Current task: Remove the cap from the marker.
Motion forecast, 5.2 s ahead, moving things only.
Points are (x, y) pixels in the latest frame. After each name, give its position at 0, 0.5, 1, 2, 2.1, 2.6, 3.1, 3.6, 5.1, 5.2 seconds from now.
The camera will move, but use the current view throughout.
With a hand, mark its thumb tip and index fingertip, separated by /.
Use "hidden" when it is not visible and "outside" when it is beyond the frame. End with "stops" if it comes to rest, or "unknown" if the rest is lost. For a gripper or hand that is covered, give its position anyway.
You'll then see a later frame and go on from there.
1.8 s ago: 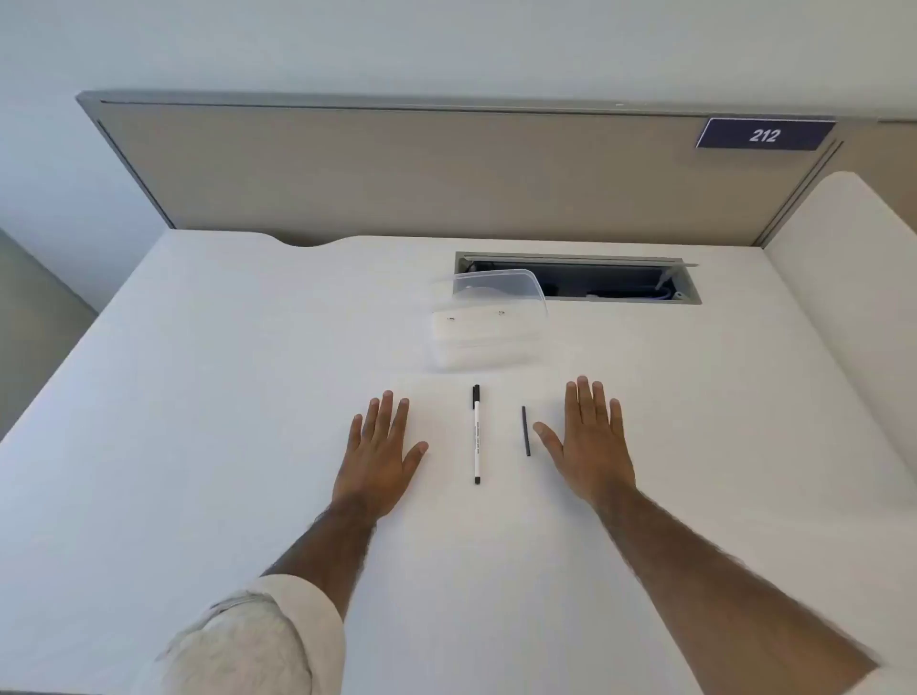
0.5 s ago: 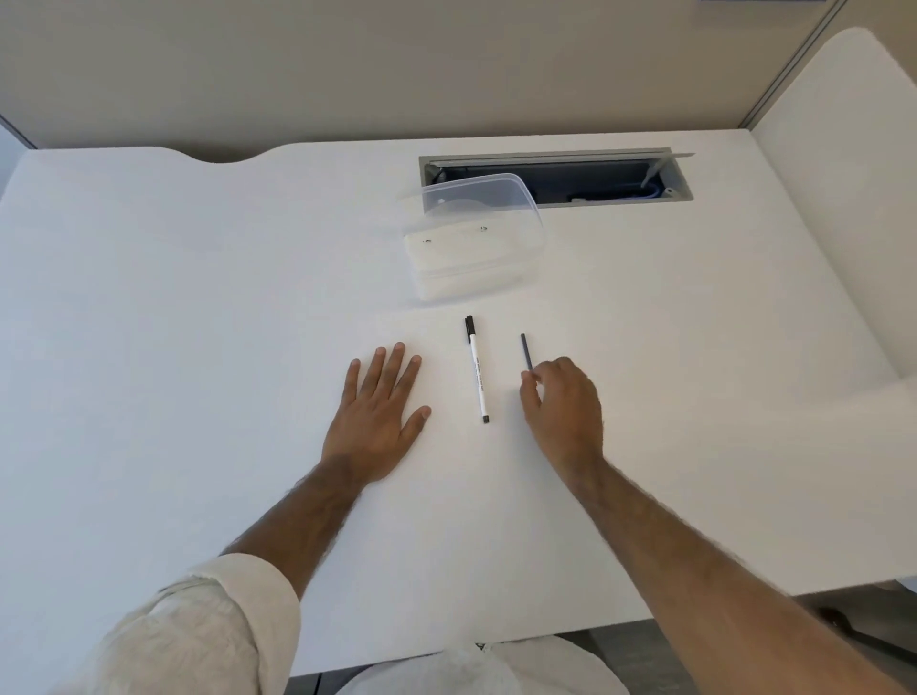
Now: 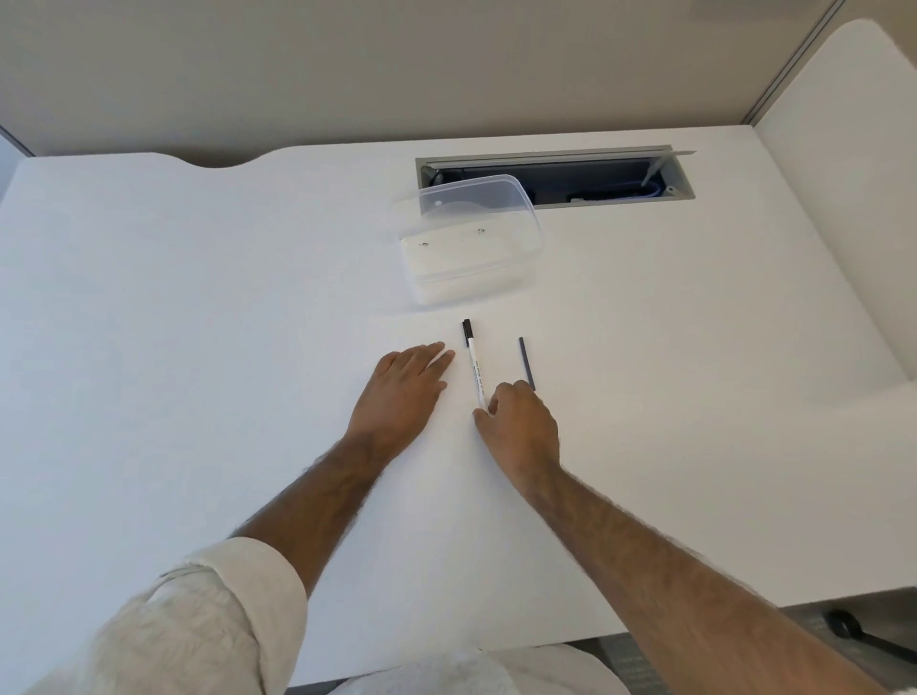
white marker with black cap: (476, 371) (470, 358) (461, 349) (458, 340) (458, 339) (457, 341) (453, 340) (452, 328) (450, 340) (450, 341)
left hand: (433, 387)/(440, 358) (484, 367)/(490, 365) (488, 346)/(484, 355) (491, 335)/(483, 347) (489, 334)/(483, 346) (488, 338)/(484, 347) (491, 337)/(481, 348) (495, 327)/(481, 336) (483, 331)/(479, 346) (483, 333)/(480, 346)
right hand: (484, 407)/(496, 410) (505, 376)/(515, 379) (522, 353)/(517, 354) (524, 342)/(519, 359) (523, 341)/(519, 356) (520, 338)/(520, 365) (512, 337)/(513, 354) (514, 320)/(522, 354) (507, 337)/(509, 347) (508, 337)/(510, 351)

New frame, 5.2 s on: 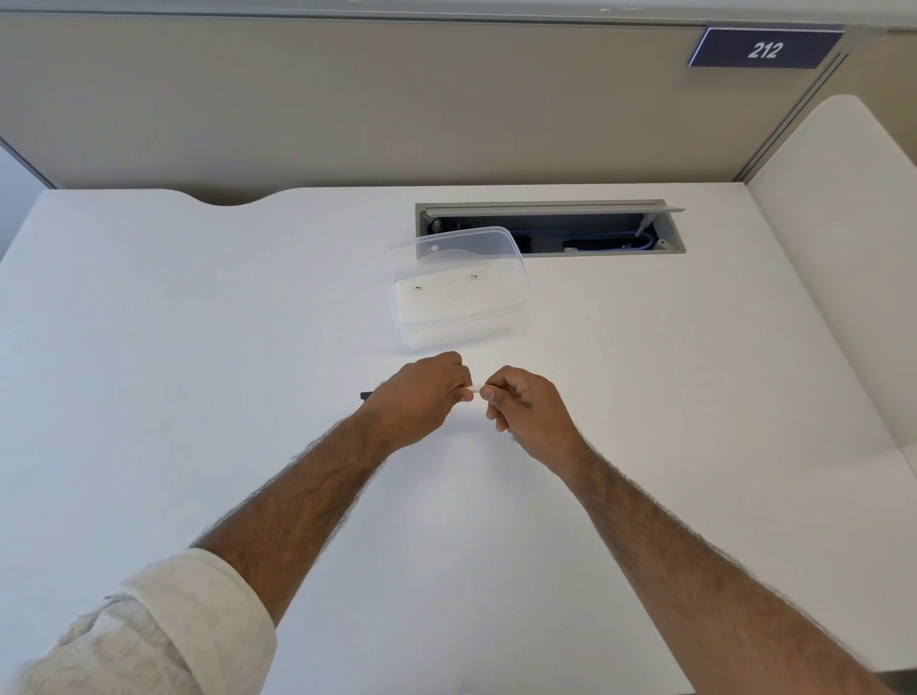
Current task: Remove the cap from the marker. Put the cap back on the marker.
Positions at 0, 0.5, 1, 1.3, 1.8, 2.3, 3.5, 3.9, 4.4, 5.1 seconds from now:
white marker with black cap: (433, 391) (433, 385) (429, 378) (426, 379) (422, 379) (423, 381) (420, 382) (415, 381) (411, 380) (423, 385)
left hand: (465, 385)/(462, 398) (467, 387)/(463, 394) (468, 377)/(464, 389) (464, 380)/(457, 386) (461, 381)/(456, 386) (464, 381)/(456, 389) (459, 382)/(462, 386) (454, 381)/(460, 382) (446, 374)/(450, 376) (446, 373)/(441, 379)
right hand: (489, 390)/(490, 404) (491, 380)/(493, 415) (488, 384)/(490, 391) (491, 376)/(492, 404) (480, 395)/(488, 386) (488, 386)/(487, 388) (492, 389)/(480, 383) (496, 381)/(475, 372) (498, 373)/(488, 372) (506, 379)/(497, 376)

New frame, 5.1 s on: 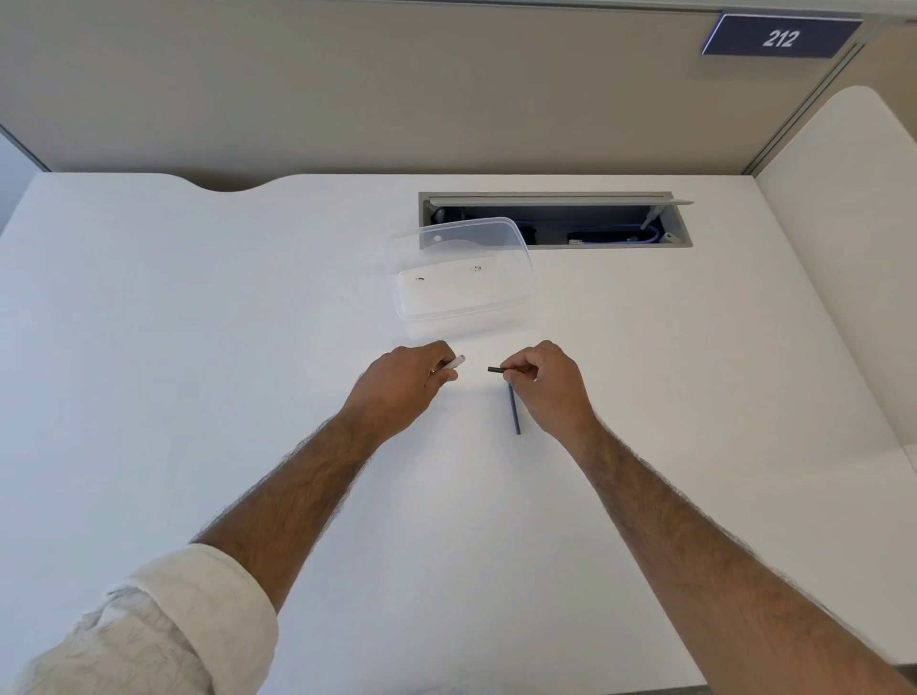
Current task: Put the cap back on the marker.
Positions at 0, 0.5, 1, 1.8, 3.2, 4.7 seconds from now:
short black marker end plug: (502, 370) (500, 393) (492, 392) hidden hidden hidden
right hand: (510, 373)/(501, 370) (507, 391)/(507, 395) (501, 401)/(502, 404) (462, 380)/(457, 373) (434, 381)/(438, 394) (463, 396)/(450, 401)

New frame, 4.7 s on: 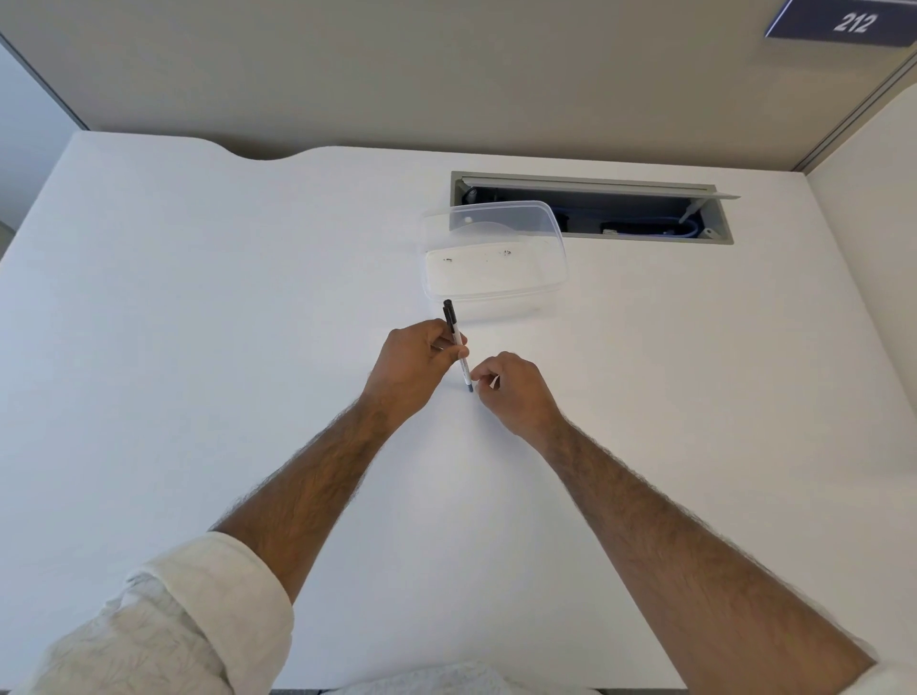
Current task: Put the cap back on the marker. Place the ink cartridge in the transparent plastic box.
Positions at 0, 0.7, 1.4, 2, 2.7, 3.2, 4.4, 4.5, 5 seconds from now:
white marker with black cap: (460, 345) (445, 333) (434, 321) (433, 352) (441, 391) (452, 391) stops
dark blue ink cartridge: (470, 388) (467, 386) (479, 383) (473, 380) (466, 377) (471, 381) (472, 249) stops
left hand: (459, 349)/(461, 346) (445, 338)/(447, 334) (434, 325)/(438, 324) (435, 353)/(434, 356) (434, 385)/(430, 399) (392, 361)/(393, 355) (407, 364)/(383, 325) stops
right hand: (485, 381)/(471, 386) (474, 396)/(474, 401) (494, 406)/(493, 408) (451, 389)/(457, 397) (442, 402)/(453, 415) (471, 395)/(472, 402) (487, 248)/(489, 255) (484, 244)/(486, 251) (478, 240)/(479, 242)

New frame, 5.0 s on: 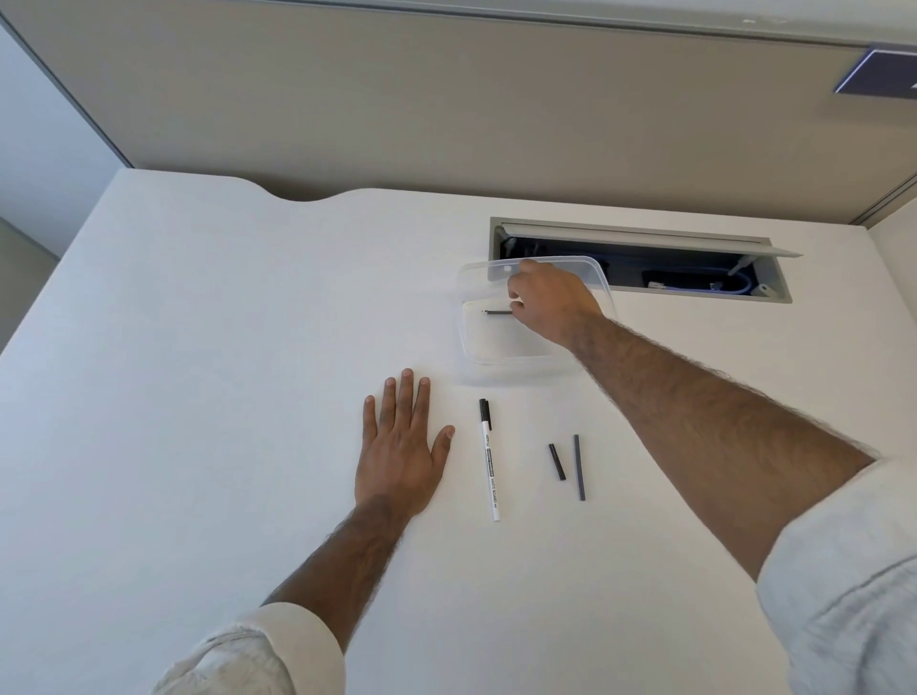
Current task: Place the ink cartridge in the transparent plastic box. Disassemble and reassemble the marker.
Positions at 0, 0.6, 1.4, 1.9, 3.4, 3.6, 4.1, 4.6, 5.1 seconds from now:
white marker with black cap: (490, 459) (490, 459) (493, 459) (495, 457) (497, 439) (501, 433) stops
dark blue ink cartridge: (579, 467) (579, 467) (579, 467) (579, 467) (627, 425) (615, 416) (609, 413) stops
left hand: (441, 425)/(417, 381) (442, 429)/(416, 383) (462, 461)/(465, 435) (474, 459)/(488, 458) (490, 440)/(492, 439) (494, 436)/(497, 433) (493, 431)/(495, 431) stops
right hand: (521, 297)/(521, 297) (534, 436)/(538, 435) (499, 467)/(507, 468) (497, 464)/(506, 466) (628, 422)/(628, 418) (617, 418)/(615, 412) (614, 406)/(618, 412) (610, 405)/(613, 413) (610, 402)/(610, 406)

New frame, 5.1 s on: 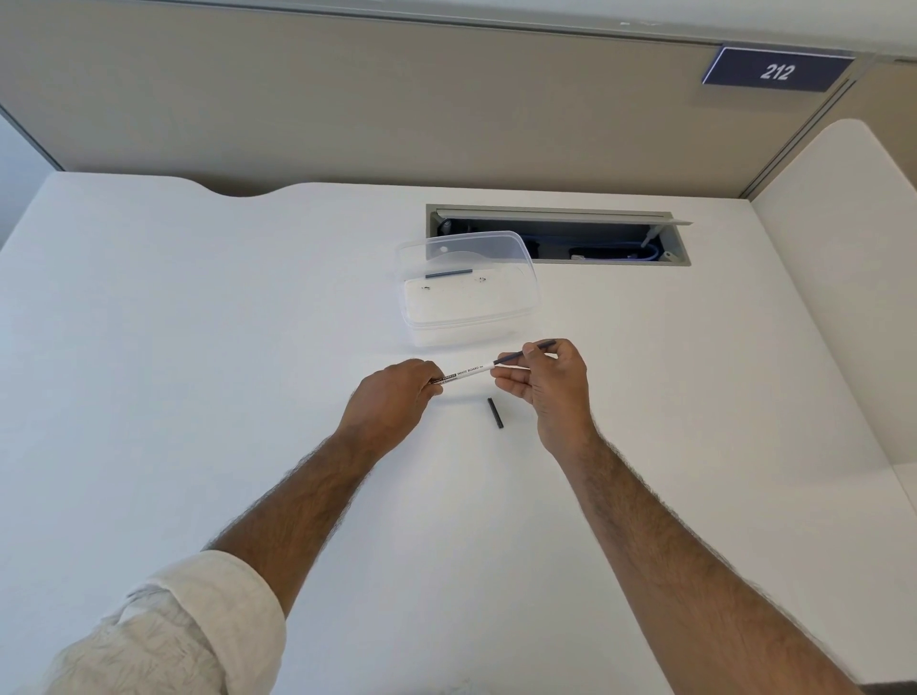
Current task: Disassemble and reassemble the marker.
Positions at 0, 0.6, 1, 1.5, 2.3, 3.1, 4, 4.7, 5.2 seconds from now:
short black marker end plug: (496, 413) (496, 413) (496, 413) (496, 413) (496, 413) (494, 391) (499, 355) (498, 368) (500, 368)
dark blue ink cartridge: (524, 353) (529, 344) (526, 344) (506, 347) hidden hidden hidden hidden hidden
left hand: (432, 380)/(435, 385) (432, 374)/(435, 380) (436, 374)/(438, 381) (446, 374)/(444, 375) (449, 370)/(457, 366) (440, 374)/(445, 374) (437, 371)/(441, 374) (444, 375)/(452, 377) (452, 370)/(455, 380)
right hand: (530, 347)/(530, 350) (535, 337)/(534, 343) (527, 340)/(529, 344) (495, 356)/(500, 349) (498, 361)/(502, 352) (502, 406)/(504, 407) (519, 360)/(510, 354) (505, 374)/(494, 367) (509, 373)/(498, 370)

